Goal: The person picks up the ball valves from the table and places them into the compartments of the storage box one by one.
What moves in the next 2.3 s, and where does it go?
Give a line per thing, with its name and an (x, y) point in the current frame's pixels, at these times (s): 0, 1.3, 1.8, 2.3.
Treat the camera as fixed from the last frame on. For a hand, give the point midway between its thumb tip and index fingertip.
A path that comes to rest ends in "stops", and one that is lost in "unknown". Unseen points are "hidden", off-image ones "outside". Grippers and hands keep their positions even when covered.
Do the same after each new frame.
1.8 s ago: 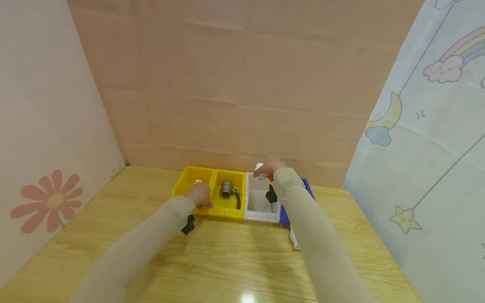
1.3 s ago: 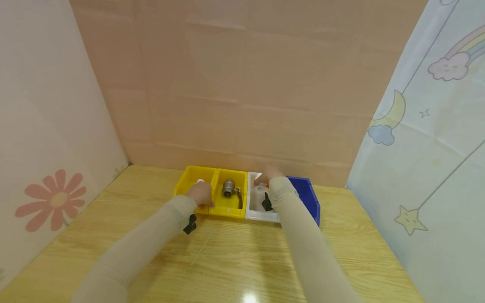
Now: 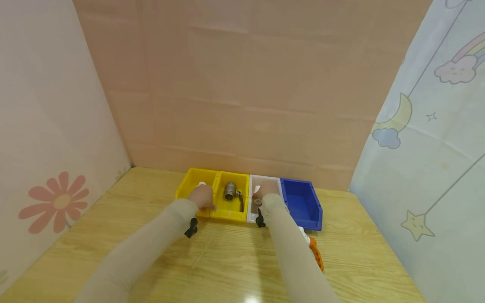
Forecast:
right hand: (260, 196) (259, 199) (262, 192) (268, 184)

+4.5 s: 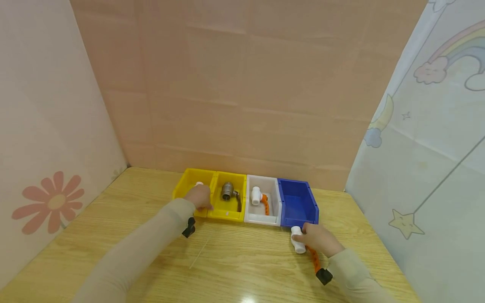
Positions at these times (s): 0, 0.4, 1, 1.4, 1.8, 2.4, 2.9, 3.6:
white ball valve with orange handle: (300, 240) (300, 240) (300, 240) (300, 240) (299, 238) (303, 213) (305, 184) (297, 170)
right hand: (303, 242) (301, 243) (301, 243) (300, 244) (300, 244) (304, 219) (302, 186) (297, 171)

